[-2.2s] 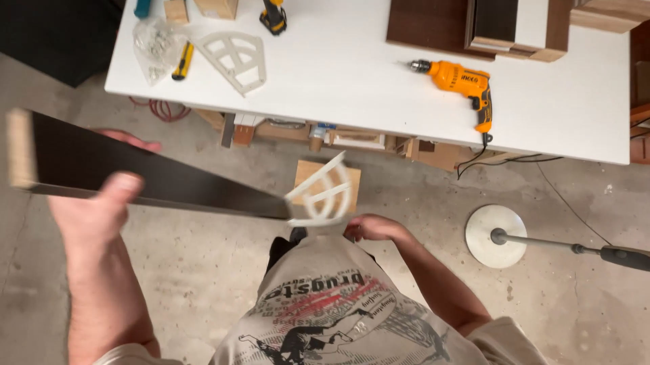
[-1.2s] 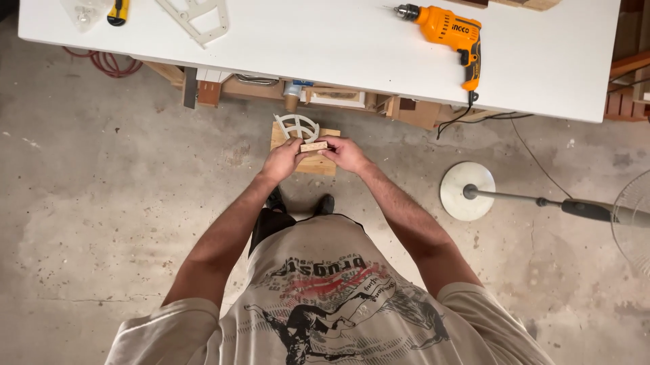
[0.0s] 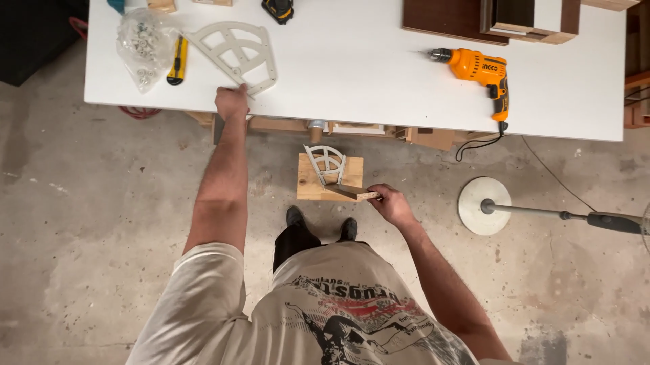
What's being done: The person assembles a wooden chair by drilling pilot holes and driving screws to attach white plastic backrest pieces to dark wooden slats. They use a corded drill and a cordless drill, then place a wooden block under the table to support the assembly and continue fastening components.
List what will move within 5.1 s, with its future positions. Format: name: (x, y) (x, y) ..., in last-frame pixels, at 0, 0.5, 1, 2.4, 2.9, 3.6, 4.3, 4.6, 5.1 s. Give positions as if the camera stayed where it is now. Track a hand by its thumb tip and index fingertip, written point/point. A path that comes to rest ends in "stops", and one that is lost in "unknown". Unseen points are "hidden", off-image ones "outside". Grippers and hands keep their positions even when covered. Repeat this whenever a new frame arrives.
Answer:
dark wooden slat with attached white bracket: (348, 192) (353, 192) (360, 194) (360, 197) (358, 199) (364, 197) stops
white plastic fan-shaped bracket: (238, 55) (253, 101) (354, 156) (356, 157) (352, 158) (361, 158) stops
left hand: (243, 84)/(234, 93) (255, 131)/(250, 132) (351, 191)/(343, 186) (353, 190)/(343, 185) (353, 191)/(344, 194) (362, 190)/(352, 192) (356, 190)/(348, 192) (353, 195)/(333, 172) (364, 200)/(363, 192)

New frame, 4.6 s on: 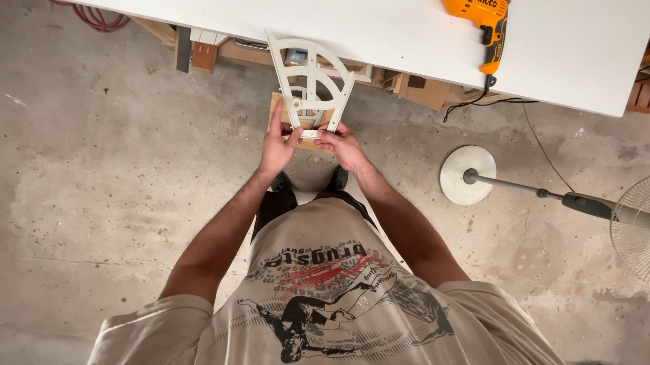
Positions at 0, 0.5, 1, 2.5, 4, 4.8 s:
dark wooden slat with attached white bracket: (311, 134) (315, 134) (315, 133) (324, 129) (310, 141) (311, 139)
white plastic fan-shaped bracket: (311, 85) (317, 87) (319, 84) (321, 84) (325, 82) (326, 80)
orange corded drill: (479, 8) (479, 8) (479, 8) outside (321, 162) (321, 161)
left hand: (299, 130)/(278, 100) (317, 140)/(316, 130) (319, 139)/(318, 127) (322, 139)/(320, 126) (328, 140)/(326, 130) (328, 140)/(326, 129)
right hand: (317, 133)/(320, 129) (322, 132)/(326, 127) (321, 131)/(325, 125) (509, 9)/(488, 31) (396, 172)/(407, 150) (393, 176)/(404, 153)

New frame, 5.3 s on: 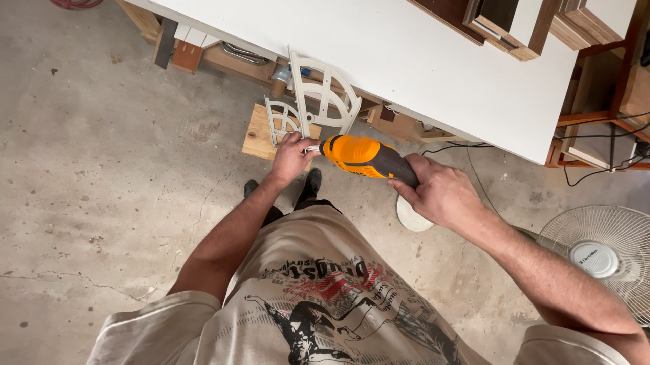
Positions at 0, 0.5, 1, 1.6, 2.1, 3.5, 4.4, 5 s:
dark wooden slat with attached white bracket: (303, 150) (303, 152) (306, 151) (314, 147) (324, 139) (295, 131) stops
orange corded drill: (361, 157) (358, 158) (359, 161) (463, 83) (445, 55) (439, 51) stops
left hand: (319, 153)/(318, 144) (318, 154)/(318, 146) (318, 156)/(320, 148) (318, 155)/(321, 145) (323, 149)/(322, 136) (331, 151)/(334, 143) stops
right hand: (396, 188)/(406, 169) (392, 184)/(400, 168) (393, 188)/(401, 171) (494, 104)/(476, 116) (466, 74)/(451, 83) outside outside outside

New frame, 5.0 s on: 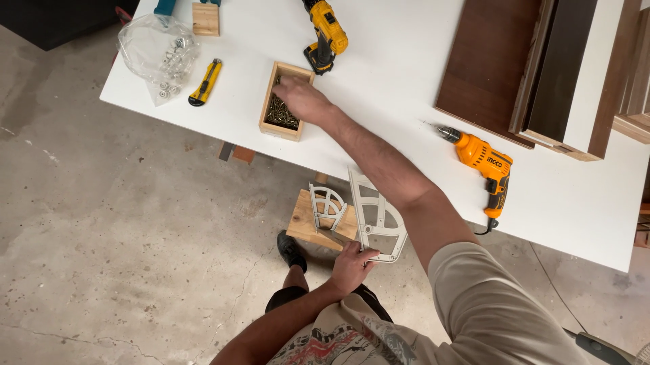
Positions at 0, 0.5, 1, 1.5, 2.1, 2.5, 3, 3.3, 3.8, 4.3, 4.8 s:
dark wooden slat with attached white bracket: (343, 240) (342, 238) (350, 243) (365, 249) (355, 250) (350, 248) (351, 249) (351, 251) (351, 254) (362, 252) (359, 253)
white plastic fan-shaped bracket: (378, 215) (381, 213) (375, 216) (371, 210) (369, 208) (367, 207) (371, 208) (370, 208) (370, 210) (373, 213) (375, 212)
yellow and black cordless drill: (326, 30) (322, 19) (391, 95) (449, 147) (449, 151) (449, 151) (449, 151) (449, 151) (449, 151) (446, 147) (472, 221)
left hand: (377, 260)/(378, 253) (373, 260)/(376, 251) (373, 264)/(372, 253) (361, 258)/(363, 247) (364, 257)/(364, 245) (361, 256)/(360, 247) (362, 257)/(359, 250) (362, 256)/(356, 250) (360, 257)/(358, 253) (363, 263)/(366, 253) (367, 260)/(368, 250)
right hand: (279, 97)/(276, 93) (319, 42)/(316, 43) (390, 121)/(394, 129) (441, 178)/(439, 171) (372, 255)/(370, 250) (368, 259)/(368, 256) (368, 259)/(365, 257) (362, 260)/(363, 256) (364, 264)/(364, 263) (417, 167)/(443, 150) (441, 228)/(443, 221)

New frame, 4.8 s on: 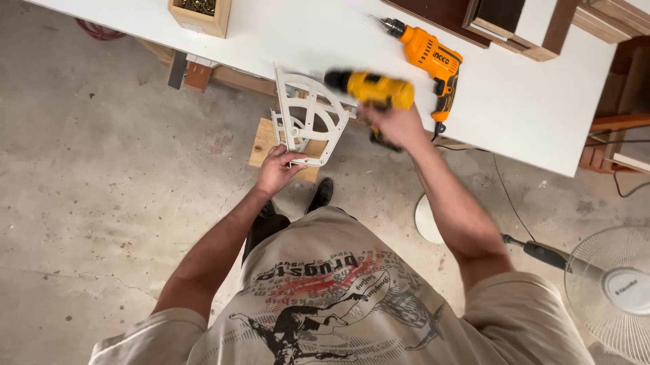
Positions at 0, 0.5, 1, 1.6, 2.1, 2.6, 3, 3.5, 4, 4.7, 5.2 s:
yellow and black cordless drill: (378, 91) (329, 168) (322, 166) (317, 167) (318, 165) (318, 164) (317, 162) (314, 157) (314, 159) (316, 156) (318, 156)
right hand: (359, 113)/(362, 105) (333, 184)/(348, 178) (327, 186)/(342, 178) (326, 187)/(339, 180) (329, 187)/(342, 177) (329, 181)/(339, 175) (326, 180)/(337, 171) (323, 178)/(337, 169) (323, 178)/(335, 169) (329, 179)/(337, 171) (328, 175)/(336, 168)

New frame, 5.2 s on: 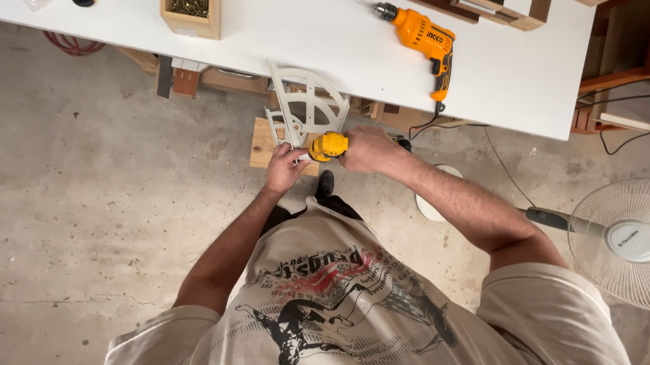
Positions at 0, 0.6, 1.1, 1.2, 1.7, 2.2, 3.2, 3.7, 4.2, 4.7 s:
dark wooden slat with attached white bracket: (298, 158) (300, 159) (299, 158) (302, 154) (304, 158) (327, 167) (364, 197) (331, 155) (284, 151) (279, 144)
white plastic fan-shaped bracket: (310, 106) (311, 110) (305, 113) (304, 112) (303, 115) (296, 114) (207, 60) (113, 44) (98, 108) (81, 178)
yellow and black cordless drill: (329, 147) (331, 153) (340, 159) (363, 131) (425, 55) (419, 55) stops
left hand: (310, 161)/(308, 152) (312, 163)/(309, 154) (307, 164)/(304, 153) (307, 162)/(306, 149) (301, 165)/(302, 155) (306, 178)/(304, 163) (206, 150)/(195, 112) (287, 140)/(294, 133) (231, 148)/(246, 132) (255, 153)/(242, 109)
right hand: (340, 165)/(347, 157) (343, 172)/(350, 167) (346, 183)/(353, 173) (362, 144)/(364, 133) (405, 61)/(407, 51) (351, 167)/(350, 149) (398, 217)/(397, 195) (386, 182)/(379, 156) (442, 194)/(453, 177) (460, 147)/(460, 146)

